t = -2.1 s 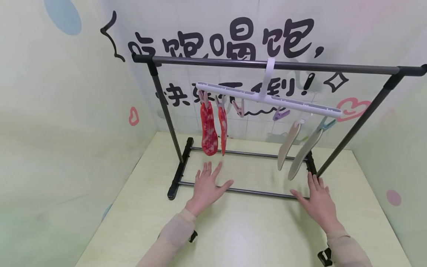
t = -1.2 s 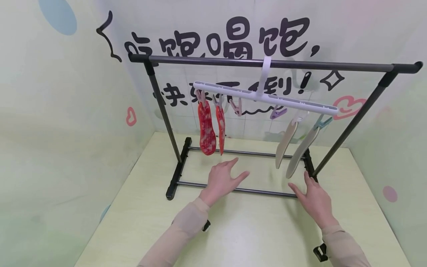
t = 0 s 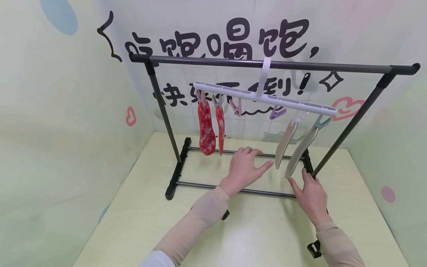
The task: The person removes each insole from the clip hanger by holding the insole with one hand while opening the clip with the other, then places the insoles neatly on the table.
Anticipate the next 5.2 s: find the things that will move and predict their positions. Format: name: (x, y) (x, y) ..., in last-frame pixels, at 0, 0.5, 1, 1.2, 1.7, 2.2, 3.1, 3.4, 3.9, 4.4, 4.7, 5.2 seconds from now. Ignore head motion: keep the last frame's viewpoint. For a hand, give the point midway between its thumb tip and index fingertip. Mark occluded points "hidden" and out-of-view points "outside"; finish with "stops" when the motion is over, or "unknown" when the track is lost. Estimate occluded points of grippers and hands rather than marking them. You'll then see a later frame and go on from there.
blue and beige insole: (300, 152) (300, 152) (300, 152) (300, 152) (300, 152) (300, 152) hidden hidden (314, 159) (316, 162) (319, 164) (320, 165)
left hand: (261, 159) (272, 158) (285, 154) (290, 152) (302, 147) (314, 139) (317, 123) (316, 124) (316, 122) (316, 128) stops
right hand: (291, 173) (291, 172) (292, 171) (292, 171) (291, 170) (290, 169) (289, 166) (287, 164) (288, 166) (294, 171) (294, 173) (294, 175)

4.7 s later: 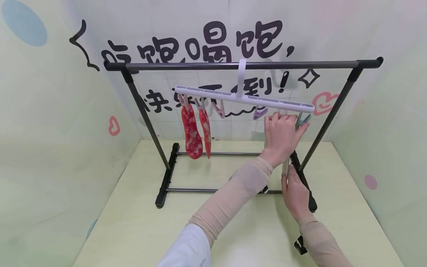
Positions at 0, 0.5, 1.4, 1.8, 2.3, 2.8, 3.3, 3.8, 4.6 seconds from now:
blue and beige insole: (286, 162) (285, 163) (288, 162) (285, 164) (287, 167) (287, 166) (288, 166) (296, 172) (327, 186)
left hand: (297, 122) (295, 124) (293, 125) (294, 126) (295, 128) (296, 127) (290, 128) (270, 135) (261, 147)
right hand: (280, 170) (280, 172) (283, 175) (288, 182) (292, 184) (291, 184) (296, 188) (308, 193) (342, 208)

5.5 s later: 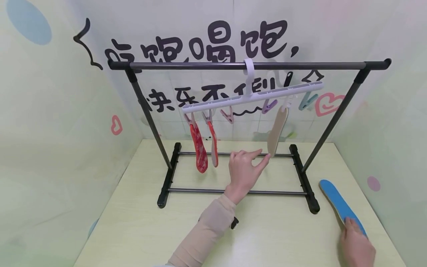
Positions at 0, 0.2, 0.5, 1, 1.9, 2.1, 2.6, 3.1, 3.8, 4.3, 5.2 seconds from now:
blue and beige insole: (340, 206) (341, 208) (340, 208) (347, 216) stops
blue and beige insole: (277, 132) (277, 132) (277, 132) (277, 132) (277, 132) (277, 132) (277, 132) (277, 132) (273, 122) (276, 127) (286, 136)
left hand: (261, 153) (260, 154) (258, 154) (258, 152) (255, 148) (255, 146) (261, 140) (259, 137) (260, 135) (263, 133) (271, 128)
right hand: (341, 223) (338, 224) (336, 222) (321, 205) (284, 173) (280, 166) (272, 154) (267, 142) (266, 136) (268, 143) (270, 151)

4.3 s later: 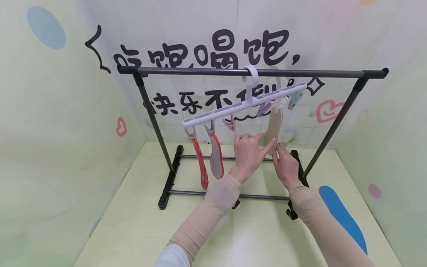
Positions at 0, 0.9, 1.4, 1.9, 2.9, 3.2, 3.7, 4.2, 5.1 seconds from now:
blue and beige insole: (274, 128) (281, 136) (280, 146) (284, 150) (286, 150) (286, 150) (289, 154) (284, 161) (287, 164)
left hand: (264, 137) (272, 132) (280, 127) (285, 129) (283, 129) (282, 130) (283, 128) (283, 122) (257, 136)
right hand: (269, 147) (271, 155) (273, 163) (277, 166) (282, 166) (284, 168) (289, 174) (286, 179) (295, 183)

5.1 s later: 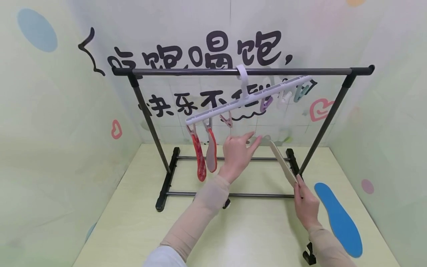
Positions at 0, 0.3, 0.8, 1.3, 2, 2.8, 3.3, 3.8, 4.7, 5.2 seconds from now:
blue and beige insole: (282, 162) (289, 166) (301, 175) (320, 185) (340, 195) (341, 207) (340, 207) (340, 212) stops
left hand: (253, 135) (251, 142) (250, 152) (251, 158) (251, 161) (246, 164) (243, 164) (237, 162) (211, 158) (201, 146)
right hand: (290, 181) (297, 183) (309, 190) (330, 199) (346, 209) (332, 218) (328, 217) (302, 201) (261, 182) (239, 173)

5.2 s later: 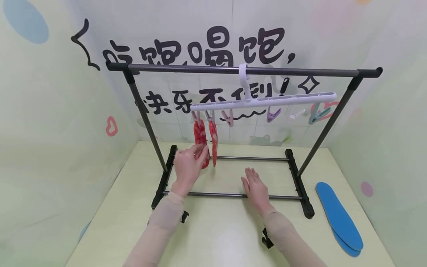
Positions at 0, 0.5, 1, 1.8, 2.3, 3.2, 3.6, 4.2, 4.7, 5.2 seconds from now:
red patterned insole: (214, 142) (214, 142) (214, 142) (214, 142) (214, 142) (216, 138) (215, 140) (220, 143) (221, 151) (228, 152)
left hand: (200, 146) (198, 134) (201, 122) (207, 119) (210, 116) (210, 117) (210, 118) (211, 117) (208, 118) (207, 119)
right hand: (238, 174) (221, 165) (213, 157) (212, 153) (212, 156) (218, 156) (220, 156) (221, 159) (224, 166) (232, 166)

